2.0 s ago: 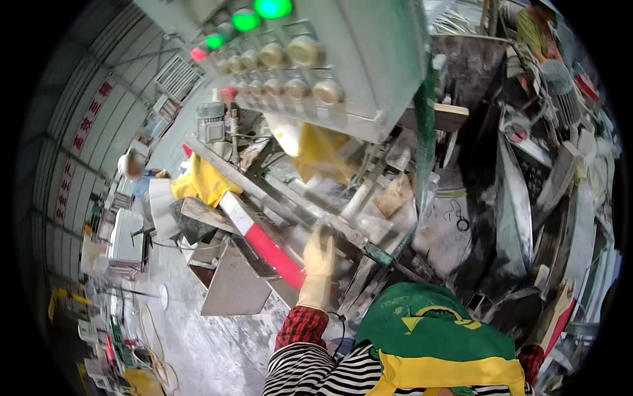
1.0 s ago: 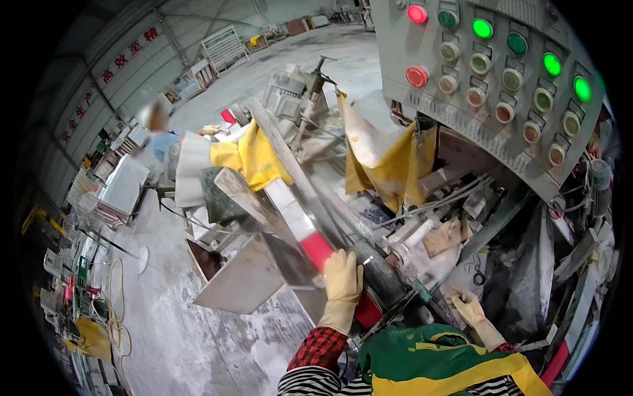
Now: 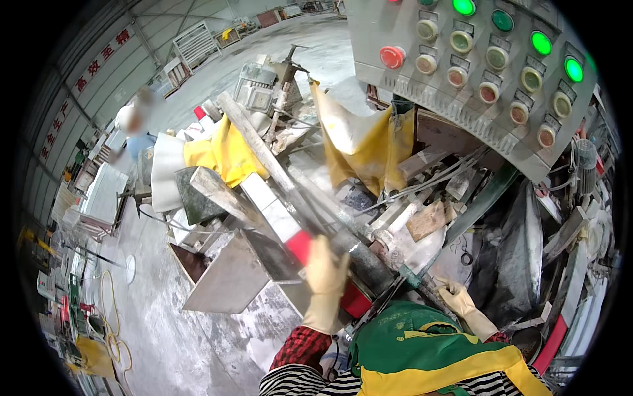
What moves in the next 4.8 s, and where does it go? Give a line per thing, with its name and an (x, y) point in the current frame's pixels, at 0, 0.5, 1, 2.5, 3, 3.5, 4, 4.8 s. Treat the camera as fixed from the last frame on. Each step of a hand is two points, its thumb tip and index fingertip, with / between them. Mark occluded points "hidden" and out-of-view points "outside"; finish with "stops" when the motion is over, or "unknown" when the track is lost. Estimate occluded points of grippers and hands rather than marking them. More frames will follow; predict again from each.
small white marble tile: (287, 228) (283, 220) (285, 221) (505, 281) (530, 302) (561, 319) (564, 316) hidden
left hand: (342, 252)/(324, 239) (307, 227)/(283, 229) (306, 229)/(280, 229) (488, 291)/(483, 283) (526, 286)/(520, 271) (472, 287)/(466, 278) (451, 276)/(445, 270) (377, 255)/(368, 249)
right hand: (441, 290)/(438, 279) (456, 301)/(456, 290) (458, 307)/(457, 298) (510, 285)/(507, 271) (532, 313)/(527, 300) (555, 316)/(555, 320) (555, 336)/(564, 330) (509, 305)/(515, 292)

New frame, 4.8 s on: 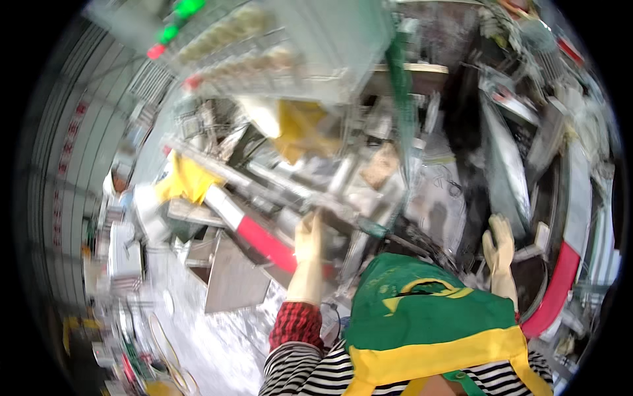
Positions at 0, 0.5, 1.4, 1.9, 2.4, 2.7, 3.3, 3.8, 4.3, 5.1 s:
small white marble tile: (231, 215) (233, 217) (234, 217) (231, 215) (333, 214) (381, 218) (459, 220) (533, 224) (568, 238) hidden
left hand: (309, 221)/(304, 217) (249, 217)/(234, 225) (250, 216)/(229, 222) (241, 216)/(235, 216) (324, 221)/(332, 216) (376, 229)/(382, 222) (446, 234)/(450, 221) (491, 258)/(494, 235) (422, 218)/(418, 211) (271, 215)/(248, 220)
right hand: (484, 235)/(487, 218) (443, 236)/(442, 222) (432, 244)/(432, 235) (427, 244)/(425, 233) (374, 229)/(374, 208) (392, 209)/(399, 178) (464, 242)/(469, 213) (534, 238)/(536, 226) (557, 236)/(563, 242) (509, 216)/(513, 208)

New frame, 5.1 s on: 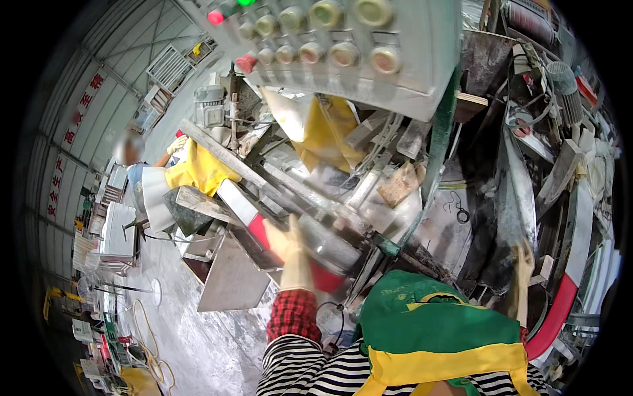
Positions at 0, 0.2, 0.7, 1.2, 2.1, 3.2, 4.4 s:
small white marble tile: (245, 211) (249, 209) (253, 209) (250, 207) (294, 217) (436, 241) (433, 239)
left hand: (296, 215)/(270, 216) (266, 213)/(246, 220) (269, 208)/(253, 216) (266, 210)/(249, 215) (282, 225)/(282, 220) (253, 203)/(257, 207) (265, 203)/(250, 195)
right hand: (521, 248)/(524, 241) (493, 247)/(495, 238) (496, 271)/(499, 262) (485, 272)/(488, 263) (430, 242)/(430, 231) (442, 252)/(448, 236) (439, 255)/(442, 236)

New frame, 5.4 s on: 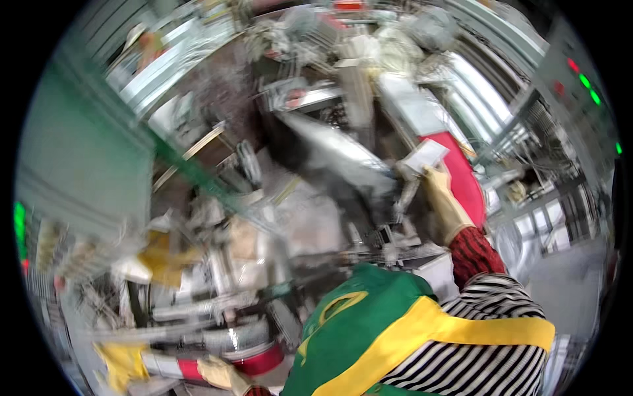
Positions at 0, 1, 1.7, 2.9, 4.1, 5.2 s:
small white marble tile: (169, 367) (169, 367) (171, 361) (171, 361) (156, 365) (321, 253)
left hand: (209, 347)/(201, 350) (231, 347)/(222, 354) (188, 347)/(178, 362) (195, 348)/(173, 348) (178, 363)/(166, 354) (297, 247)/(302, 241)
right hand: (436, 168)/(439, 160) (452, 146)/(447, 146) (398, 175)/(397, 170) (386, 214)/(383, 206) (351, 230)/(345, 222) (329, 258)/(321, 225)

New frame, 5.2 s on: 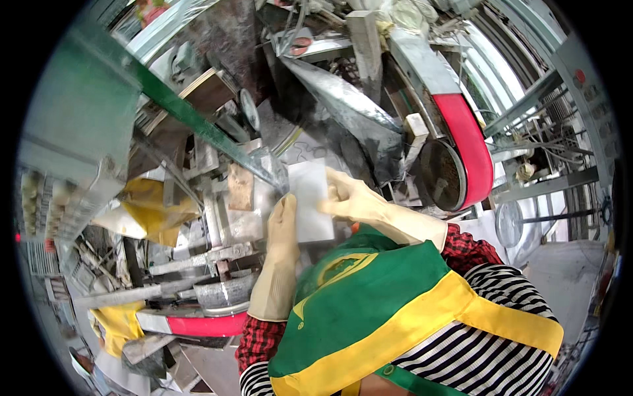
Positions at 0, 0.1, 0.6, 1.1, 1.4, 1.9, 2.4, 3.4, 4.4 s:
small white marble tile: (311, 201) (325, 188) (361, 154) (390, 154) (420, 115) (445, 102) hidden hidden hidden
left hand: (286, 198)/(293, 192) (300, 185)/(311, 182) (339, 153)/(345, 155) (371, 129)/(363, 116) (390, 168)/(374, 145) (295, 199)/(286, 193) (277, 224)/(270, 219) (187, 306)/(173, 316) (191, 306)/(176, 314)
right hand: (320, 209)/(312, 173) (337, 202)/(332, 161) (378, 148)/(373, 131) (418, 154)/(394, 143) (426, 123)/(425, 113) (438, 110)/(451, 108) (455, 112)/(453, 106) (333, 191)/(327, 182) (347, 205)/(343, 200)

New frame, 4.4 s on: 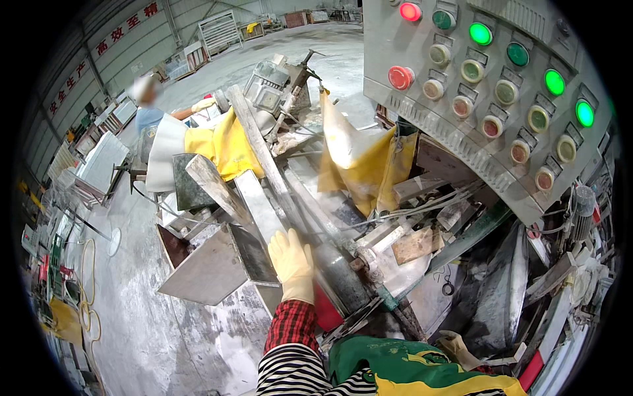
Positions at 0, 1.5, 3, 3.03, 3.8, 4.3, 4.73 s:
left hand: (308, 246)/(291, 230) (316, 256)/(300, 240) (323, 267)/(308, 252) (323, 267)/(308, 252) (328, 273)/(315, 259) (331, 278)/(319, 265) (334, 283)/(322, 268)
right hand: (439, 340)/(438, 334) (433, 351)/(429, 348) (432, 352)/(431, 344) (432, 352)/(431, 344) (430, 348)/(429, 340) stops

